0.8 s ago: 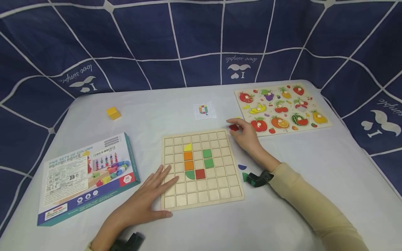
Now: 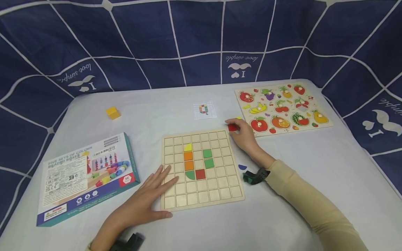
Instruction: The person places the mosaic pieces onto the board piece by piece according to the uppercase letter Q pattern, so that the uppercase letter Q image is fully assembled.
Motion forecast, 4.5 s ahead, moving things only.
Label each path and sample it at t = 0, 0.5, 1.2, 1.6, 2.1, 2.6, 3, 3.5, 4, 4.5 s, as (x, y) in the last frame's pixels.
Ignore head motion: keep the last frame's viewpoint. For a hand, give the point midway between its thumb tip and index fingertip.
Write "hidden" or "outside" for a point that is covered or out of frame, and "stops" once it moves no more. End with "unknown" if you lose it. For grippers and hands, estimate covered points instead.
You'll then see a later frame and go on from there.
red square tile: (232, 128) (232, 129) (233, 130) (222, 131) (198, 142) (197, 144) stops
right hand: (227, 127) (227, 128) (228, 128) (216, 130) (191, 143) (188, 145) (189, 144) (219, 118) (226, 116) (225, 117)

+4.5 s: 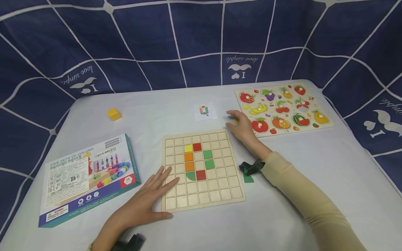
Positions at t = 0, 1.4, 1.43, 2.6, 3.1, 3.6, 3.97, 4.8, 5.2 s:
yellow quarter-circle tile: hidden (229, 121) (229, 121) (217, 132) (212, 134) (207, 139) (207, 139) (205, 145) (205, 146)
right hand: (225, 117) (226, 119) (226, 119) (213, 130) (207, 132) (204, 136) (203, 138) (203, 144) (203, 144)

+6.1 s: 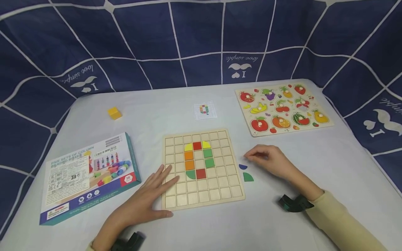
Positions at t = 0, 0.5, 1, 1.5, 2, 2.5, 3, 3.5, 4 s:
green quarter-circle tile: (248, 177) (247, 178) (249, 177) (232, 165) (212, 171) stops
right hand: (246, 161) (246, 179) (248, 180) (234, 165) (213, 171) (210, 173) (213, 167) (213, 166) (209, 172)

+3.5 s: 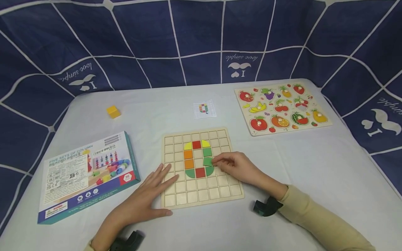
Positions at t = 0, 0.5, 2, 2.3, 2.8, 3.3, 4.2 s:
blue semicircle tile: hidden hidden hidden hidden (242, 165) (241, 164) (215, 174)
right hand: (213, 165) (208, 171) (208, 162) (215, 157) (243, 165) (241, 168) (213, 178)

